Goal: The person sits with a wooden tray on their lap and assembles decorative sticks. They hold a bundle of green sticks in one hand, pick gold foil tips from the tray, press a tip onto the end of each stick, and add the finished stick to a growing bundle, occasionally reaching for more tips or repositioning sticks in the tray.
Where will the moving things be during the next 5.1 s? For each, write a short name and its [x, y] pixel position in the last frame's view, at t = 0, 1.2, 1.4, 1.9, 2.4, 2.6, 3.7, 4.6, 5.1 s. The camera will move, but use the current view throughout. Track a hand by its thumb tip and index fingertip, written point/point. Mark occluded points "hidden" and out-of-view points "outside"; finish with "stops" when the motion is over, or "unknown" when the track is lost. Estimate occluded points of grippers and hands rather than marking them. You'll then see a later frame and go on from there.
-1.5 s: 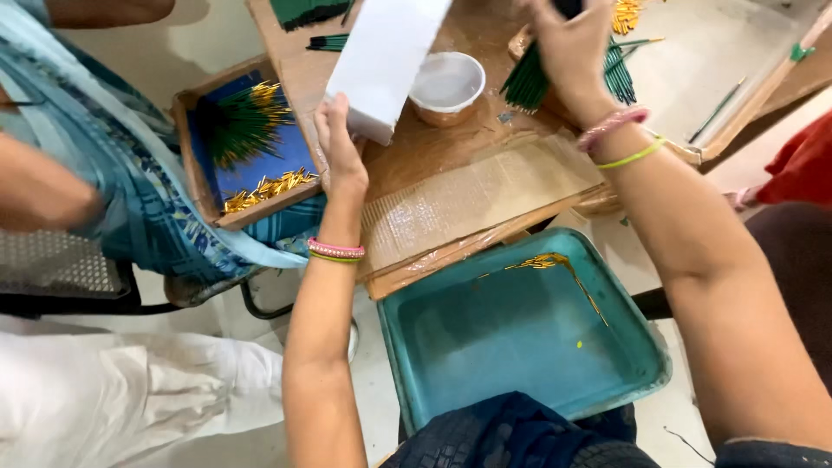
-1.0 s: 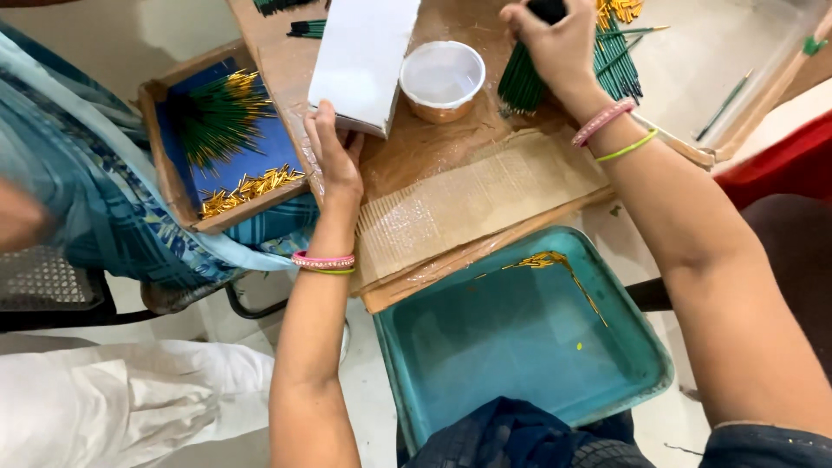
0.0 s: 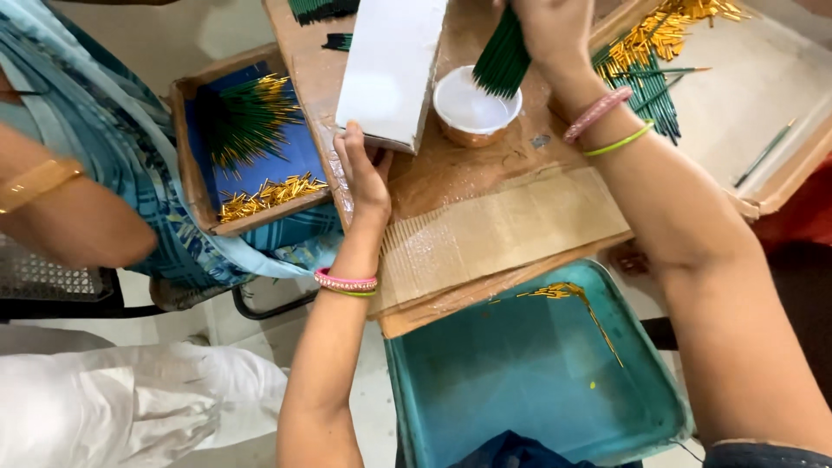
bundle of green sticks with bare ends: hidden [496, 74] [499, 84] [506, 108] [514, 135] [503, 144] hidden hidden [654, 295]
white cardboard box: [393, 68] [397, 79] [421, 88] [457, 102] [428, 101] [417, 106] [459, 133] stops
wooden tray with white bottom: [722, 97] [722, 97] [722, 97] [722, 97] [722, 97] [722, 97] [722, 97] [563, 349] [511, 333]
left hand: [350, 130]/[357, 124] [355, 131]/[351, 121] [377, 123]/[362, 106] [432, 136]/[413, 75] [393, 126]/[370, 74] [374, 123]/[350, 70] [597, 365]/[577, 329] [416, 305]/[413, 312] [391, 313]/[386, 311]

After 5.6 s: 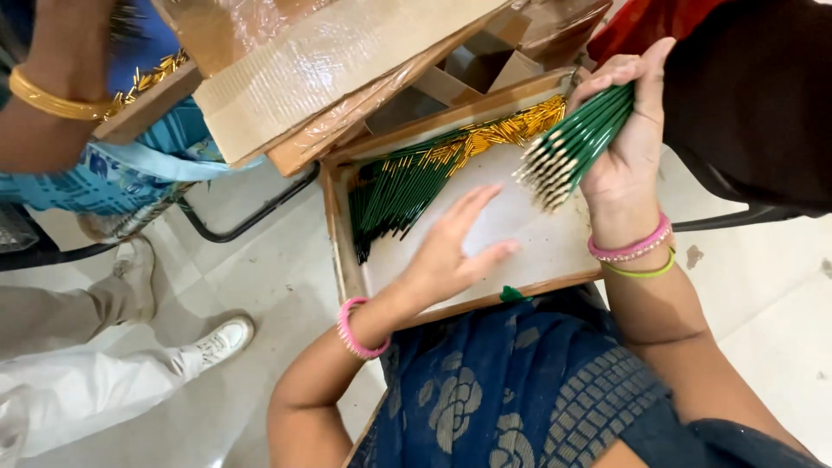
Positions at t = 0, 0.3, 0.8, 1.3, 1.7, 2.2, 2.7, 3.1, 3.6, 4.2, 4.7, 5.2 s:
bundle of green sticks with bare ends: [581, 140] [514, 159] [461, 213] [358, 227] [347, 251] [327, 259] [359, 238] [345, 231] [343, 232] [344, 231] [345, 232] [338, 234]
wooden tray with white bottom: [468, 202] [468, 202] [467, 196] [456, 187] stops
pile of gold-tipped green sticks: [394, 195] [394, 195] [394, 195] [394, 195] [344, 201] [364, 219] [392, 206] stops
small bunch of gold-tipped green sticks: hidden hidden [389, 145] [389, 145] [389, 145] [389, 145] [357, 159] [400, 148] [408, 143] [457, 134] [472, 148] [448, 177]
left hand: [511, 247]/[499, 189] [511, 162]/[560, 160] [473, 210]/[466, 187] [400, 249]/[400, 245] [372, 255]/[371, 253] [362, 256]/[361, 252] [393, 250]/[403, 245] [381, 242]/[387, 239] stops
right hand: [680, 49]/[645, 79] [538, 239]/[547, 241] [514, 293]/[513, 281] [450, 214]/[428, 187] [408, 185]/[368, 180] [402, 248]/[379, 251] [394, 166]/[365, 146] [404, 158]/[388, 141] [421, 146]/[403, 133] [445, 138]/[447, 116] [456, 146]/[452, 131] [450, 173]/[425, 164]

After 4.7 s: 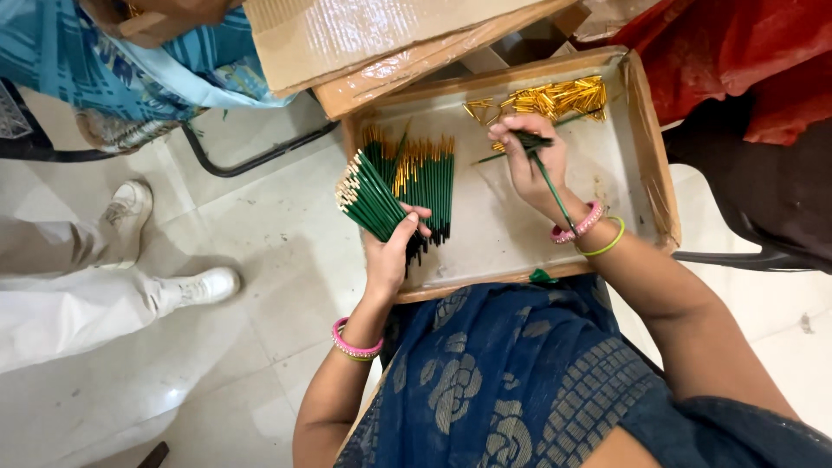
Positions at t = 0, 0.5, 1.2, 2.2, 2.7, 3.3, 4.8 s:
bundle of green sticks with bare ends: [372, 199] [364, 200] [362, 203] [356, 203] [363, 204] [361, 208] [396, 203]
pile of gold-tipped green sticks: [424, 182] [424, 182] [409, 170] stops
small bunch of gold-tipped green sticks: [529, 143] [491, 167] hidden hidden hidden hidden hidden
single green stick: [562, 122] [562, 122] [562, 122] [472, 199] hidden hidden hidden
left hand: [412, 216]/[416, 213] [409, 217]/[410, 213] [405, 227]/[406, 221] [397, 221]/[398, 216] [401, 224]/[403, 219] [397, 226]/[400, 221] [428, 229]/[429, 224]
right hand: [506, 137]/[509, 121] [487, 164]/[467, 149] [436, 191]/[408, 184] [470, 179]/[465, 165] [406, 158]/[388, 153] [449, 173]/[433, 157] [469, 175]/[456, 168]

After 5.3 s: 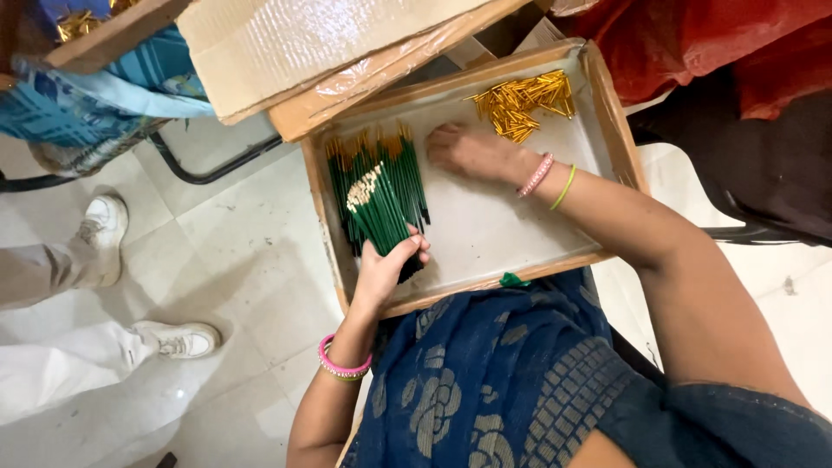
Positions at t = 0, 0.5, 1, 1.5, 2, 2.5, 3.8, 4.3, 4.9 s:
bundle of green sticks with bare ends: [381, 212] [387, 216] [420, 218] [425, 244] [425, 237] [390, 245] [403, 206] [401, 221] [397, 240]
pile of gold tips: [524, 103] [528, 93] [556, 99] stops
single green stick: hidden hidden [447, 206] [474, 236] [464, 239] hidden hidden hidden hidden
left hand: [414, 238]/[414, 233] [418, 242]/[419, 237] [444, 256]/[447, 249] [452, 280]/[454, 264] [446, 274]/[452, 267] [408, 271]/[410, 264] [438, 252]/[437, 236] unknown
right hand: [446, 166]/[436, 156] [531, 143]/[527, 134] [527, 156]/[519, 149] [514, 181]/[498, 184] [480, 204]/[476, 208] [515, 155]/[506, 150] [499, 184]/[490, 190] [530, 106]/[524, 92] [485, 143]/[478, 137]

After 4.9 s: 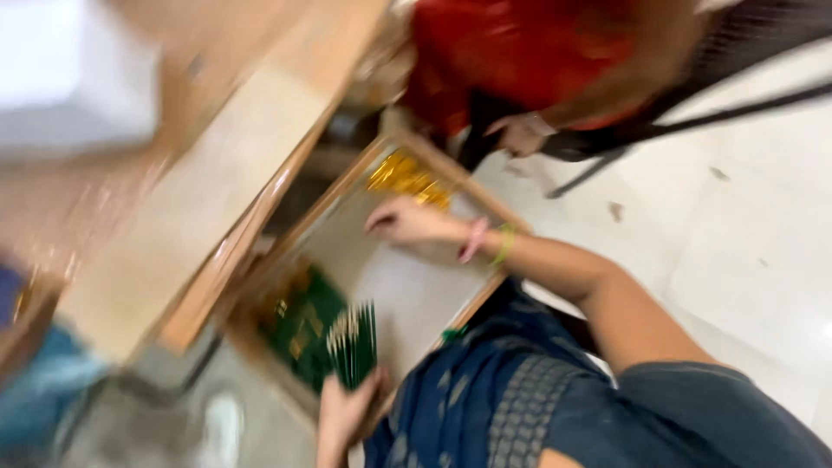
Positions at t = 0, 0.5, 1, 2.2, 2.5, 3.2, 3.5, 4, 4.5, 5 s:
bundle of green sticks with bare ends: [352, 346] [346, 346] [354, 338] [348, 353] [355, 350] [324, 366] [345, 350] [348, 354] [369, 348] [315, 373]
left hand: [378, 373]/[379, 371] [385, 370]/[381, 352] [383, 361]/[384, 347] [385, 374]/[379, 351] [388, 374]/[387, 358] [367, 383]/[361, 369] [378, 377]/[374, 370] [384, 374]/[383, 355] [386, 376]/[382, 363] [353, 378]/[344, 361]
right hand: [377, 231]/[369, 230] [387, 256]/[377, 264] [385, 284]/[387, 291] [394, 264]/[386, 272] [394, 288]/[393, 292] [410, 230]/[412, 226] [408, 230]/[399, 223] [398, 259]/[387, 263] [393, 305]/[396, 308] [421, 232]/[418, 229]

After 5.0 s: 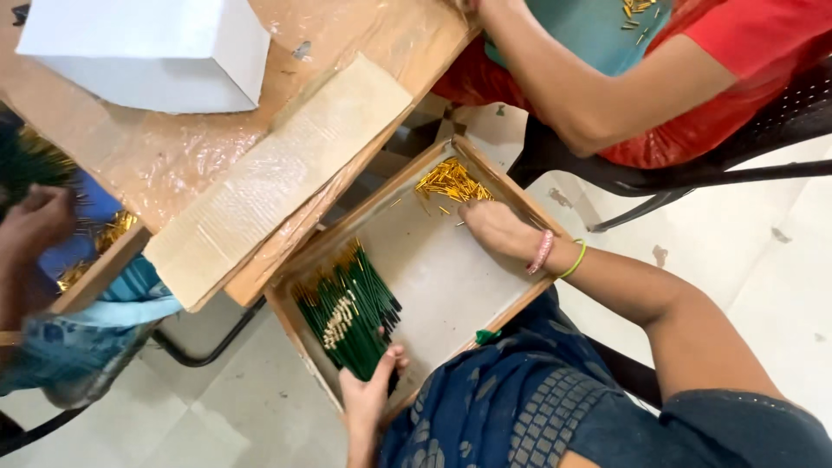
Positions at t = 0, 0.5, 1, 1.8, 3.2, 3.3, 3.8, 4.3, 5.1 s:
bundle of green sticks with bare ends: [352, 338] [377, 321] [390, 326] [368, 313] [386, 338] [384, 334] [328, 341] [374, 331] [391, 331]
single green stick: hidden [419, 299] [438, 309] hidden [379, 256] stops
left hand: [388, 350]/[380, 332] [415, 342]/[411, 324] [429, 358]/[427, 339] [381, 342]/[370, 334] [424, 361]/[421, 344] [421, 358]/[420, 343] [368, 350]/[369, 341] [412, 354]/[410, 338] [419, 357]/[424, 353]
right hand: [474, 221]/[470, 218] [455, 238]/[446, 238] [455, 250]/[445, 258] [429, 276]/[420, 272] [438, 269]/[436, 275] [434, 276]/[435, 279] [449, 206]/[440, 205] [441, 247]/[431, 250] [427, 284]/[430, 288]

